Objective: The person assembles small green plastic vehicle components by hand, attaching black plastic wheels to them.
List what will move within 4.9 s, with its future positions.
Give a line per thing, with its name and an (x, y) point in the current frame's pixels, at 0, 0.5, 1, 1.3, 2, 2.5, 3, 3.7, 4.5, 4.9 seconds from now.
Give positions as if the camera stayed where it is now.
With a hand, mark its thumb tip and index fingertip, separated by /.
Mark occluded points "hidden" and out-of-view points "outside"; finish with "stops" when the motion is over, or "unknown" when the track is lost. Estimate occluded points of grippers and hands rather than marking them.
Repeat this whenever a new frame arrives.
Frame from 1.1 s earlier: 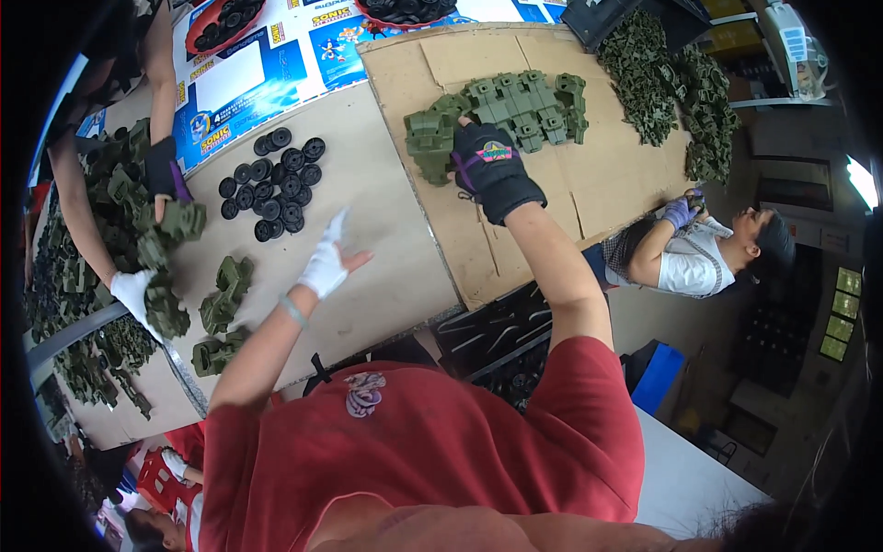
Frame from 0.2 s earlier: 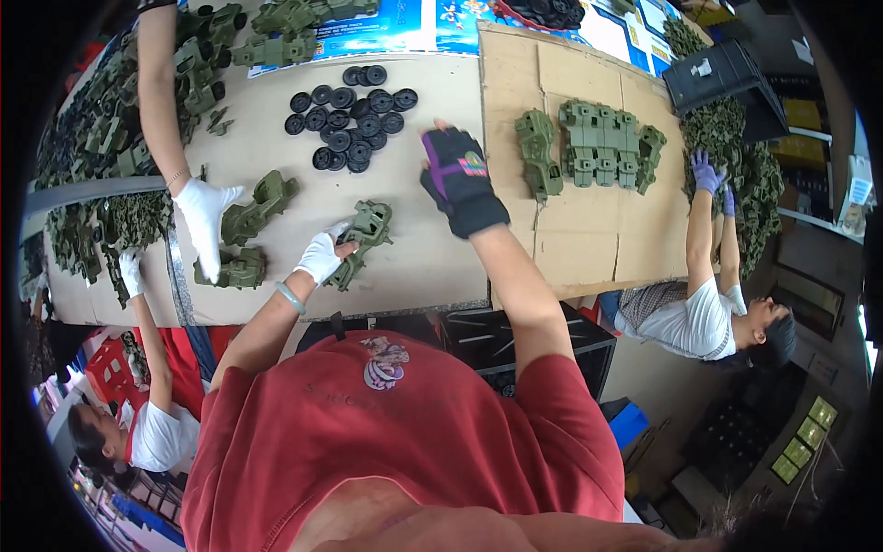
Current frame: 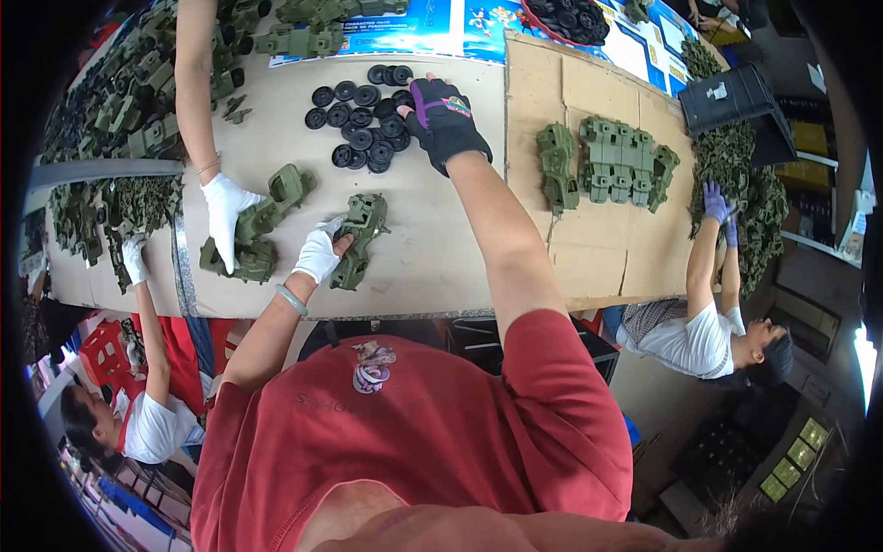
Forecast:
green plastic toy vehicle body: (357, 239) (371, 231) (390, 256) (377, 253) (386, 251) (387, 259) (389, 259) (386, 267) (365, 255) (366, 237)
black plastic wheel: hidden hidden hidden hidden (435, 246) (406, 252) (405, 252) (391, 269) (377, 286) (381, 284)
left hand: (353, 240)/(342, 218) (372, 256)/(350, 203) (374, 251)/(383, 236) (367, 238)/(373, 225) (367, 276)/(371, 238) (368, 268)/(372, 244) (370, 266)/(373, 247) (374, 263)/(377, 251) (352, 245)/(375, 218) (380, 256)/(332, 218)
right hand: (407, 111)/(412, 86) (424, 161)/(419, 137) (454, 217)/(461, 203) (453, 235)/(455, 215) (433, 260)/(435, 232) (418, 261)/(401, 239) (404, 233)/(412, 220) (384, 251)/(382, 240) (415, 233)/(420, 215) (428, 157)/(429, 147)

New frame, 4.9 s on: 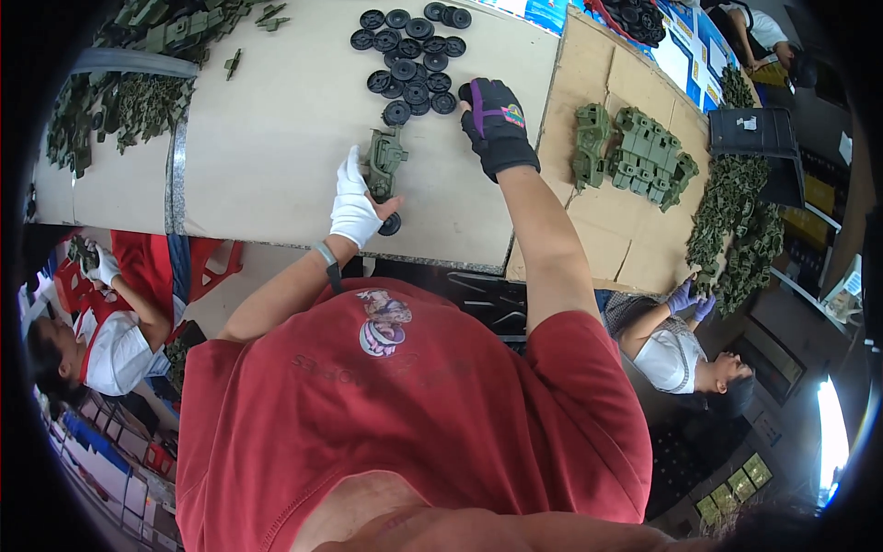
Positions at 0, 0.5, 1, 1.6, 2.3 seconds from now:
green plastic toy vehicle body: (382, 172) (383, 191) (389, 190) (388, 220) (358, 209)
black plastic wheel: (389, 224) (388, 243) (391, 243) (390, 247) (315, 203)
black plastic wheel: (466, 92) (399, 176) (391, 176) (384, 172) (377, 168)
left hand: (392, 194)/(351, 146) (393, 218)/(365, 170) (397, 219)/(370, 173) (397, 230)/(384, 186) (348, 185)/(371, 202)
right hand: (466, 106)/(468, 96) (402, 173)/(399, 167) (400, 155)/(403, 142) (362, 167)/(365, 153) (395, 167)/(388, 158)

